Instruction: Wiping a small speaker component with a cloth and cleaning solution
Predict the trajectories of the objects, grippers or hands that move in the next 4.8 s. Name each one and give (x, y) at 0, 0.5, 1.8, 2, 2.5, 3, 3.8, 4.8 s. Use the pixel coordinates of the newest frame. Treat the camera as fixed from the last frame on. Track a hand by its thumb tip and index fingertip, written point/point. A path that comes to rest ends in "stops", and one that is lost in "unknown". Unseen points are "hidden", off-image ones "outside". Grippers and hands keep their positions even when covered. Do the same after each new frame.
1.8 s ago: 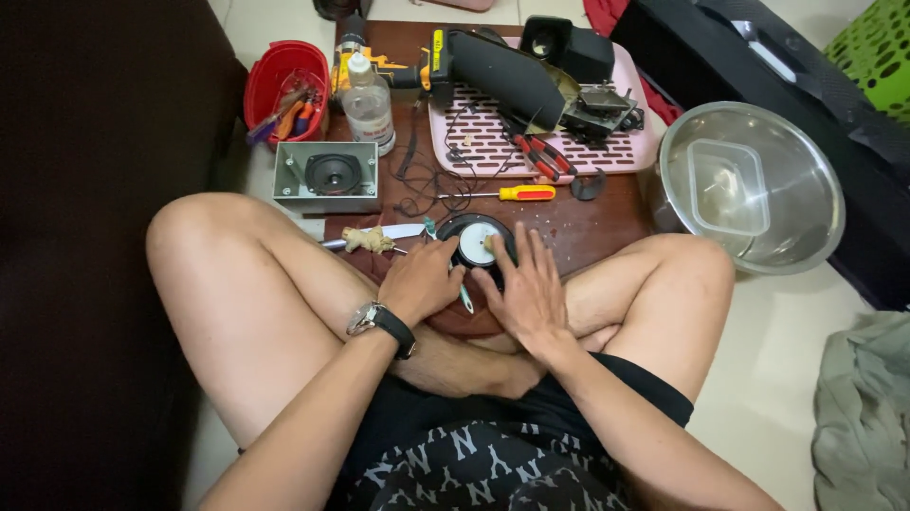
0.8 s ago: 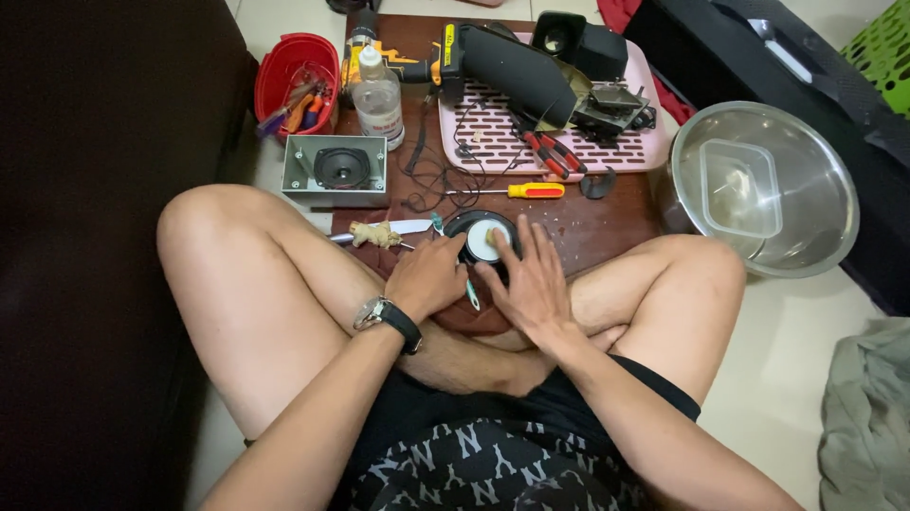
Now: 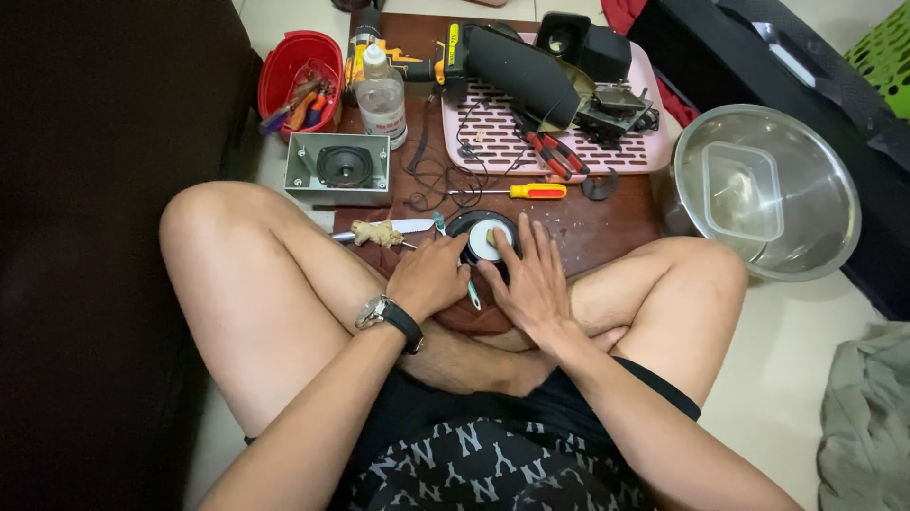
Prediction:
round black speaker driver with silver magnet: (488, 238) (484, 236) (488, 237) (487, 236) (491, 237) (493, 238) (495, 239) (520, 237)
teal and white toothbrush: (466, 277) (466, 277) (455, 254) (455, 256) (464, 241) (464, 241) (443, 197) (431, 173)
reddish-brown cloth: (466, 314) (466, 314) (465, 310) (465, 311) (466, 294) (475, 297) (468, 291) (489, 274)
left hand: (466, 265)/(467, 236) (464, 266)/(464, 236) (464, 269)/(441, 262) (464, 268)/(443, 262) (435, 230)/(427, 235) (441, 248)/(434, 231) (458, 209)/(441, 217) (498, 225)/(482, 202)
right hand: (480, 262)/(497, 232) (472, 271)/(491, 233) (478, 264)/(493, 231) (474, 270)/(482, 237) (503, 252)/(516, 225) (513, 248)/(515, 227) (525, 241)/(522, 237) (534, 243)/(528, 249)

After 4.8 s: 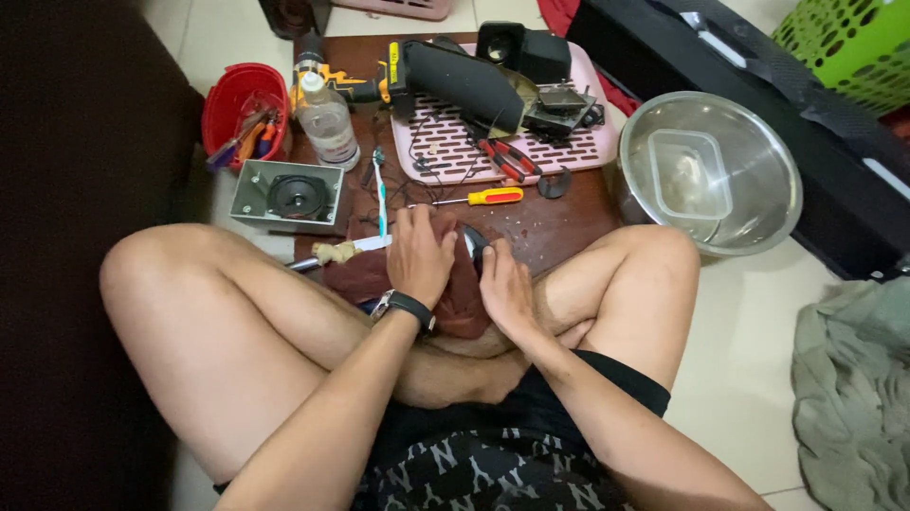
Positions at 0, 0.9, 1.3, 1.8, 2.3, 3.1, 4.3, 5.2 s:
round black speaker driver with silver magnet: (473, 246) (469, 239) (462, 246) (446, 251) stops
reddish-brown cloth: (449, 285) (443, 285) (438, 287) (430, 304) (426, 306) (433, 311) (445, 315) (445, 315)
small piece of sandpaper: hidden hidden hidden (443, 211) (440, 211) (498, 225) (460, 278) (461, 276)
left hand: (451, 237)/(433, 215) (467, 256)/(437, 234) (445, 239)/(436, 239) (396, 263)/(371, 229) (411, 264)/(392, 245) (413, 251)/(391, 234) (457, 278)/(457, 272) (459, 276)/(457, 271)
right hand: (489, 250)/(486, 257) (491, 249)/(488, 248) (490, 248)/(489, 245) (465, 213)/(463, 211) (435, 209)/(437, 219) (487, 221)/(486, 220) (465, 280)/(461, 269) (462, 277)/(457, 264)

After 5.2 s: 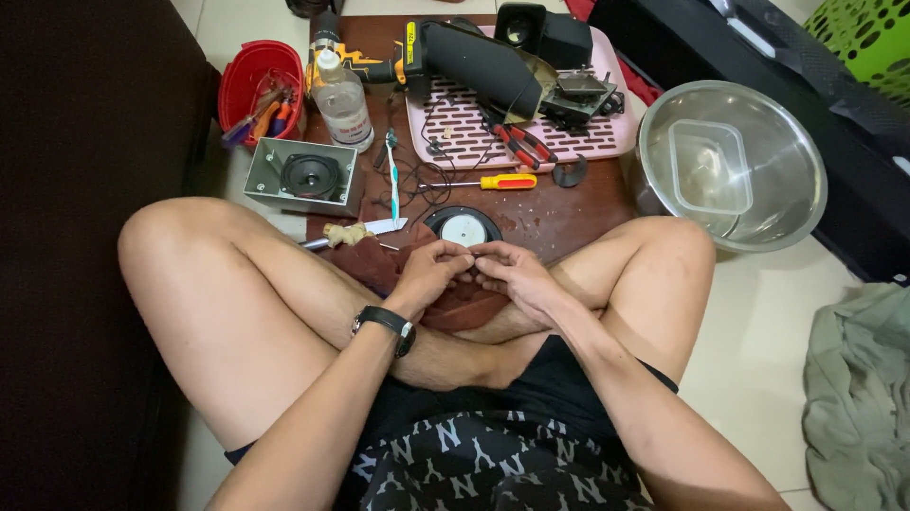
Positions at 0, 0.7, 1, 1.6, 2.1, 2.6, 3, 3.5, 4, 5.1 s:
round black speaker driver with silver magnet: (462, 230) (462, 230) (462, 230) (462, 230) (474, 215) (470, 209) (470, 215) (475, 232) stops
small piece of sandpaper: (472, 261) (474, 263) (473, 263) (474, 255) (469, 228) (469, 226) (469, 225) (468, 233) stops
left hand: (470, 261)/(469, 256) (472, 263)/(469, 255) (467, 261)/(465, 254) (477, 269)/(473, 258) (465, 246)/(470, 242) (483, 237)/(469, 210) (484, 249)/(471, 226) stops
right hand: (474, 262)/(469, 250) (477, 258)/(469, 253) (480, 263)/(474, 254) (480, 254)/(483, 255) (469, 257)/(486, 222) (479, 258)/(484, 221) (482, 261)/(484, 223) (480, 259)/(484, 228) stops

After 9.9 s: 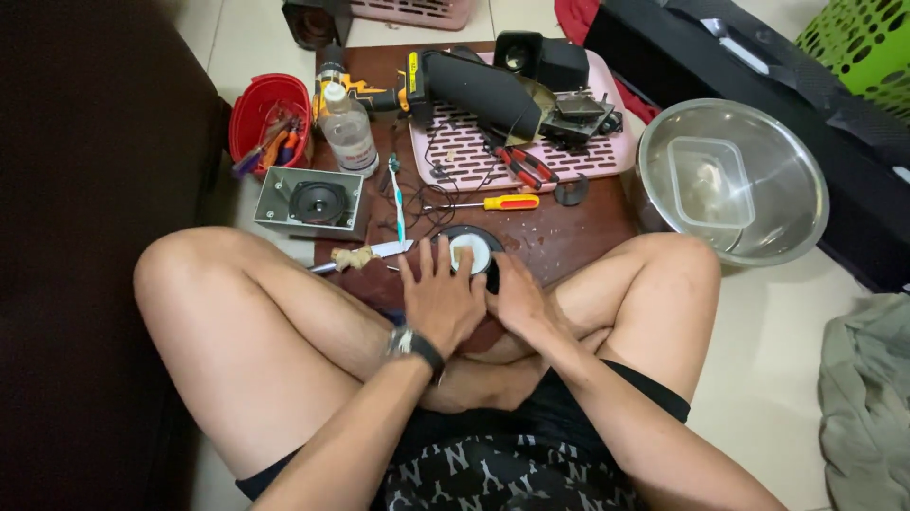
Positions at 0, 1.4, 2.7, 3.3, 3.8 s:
left hand: (480, 274)/(468, 251) (460, 261)/(466, 260) (460, 244)/(441, 264) stops
right hand: (482, 287)/(491, 256) (463, 275)/(490, 255) (452, 281)/(482, 246) stops

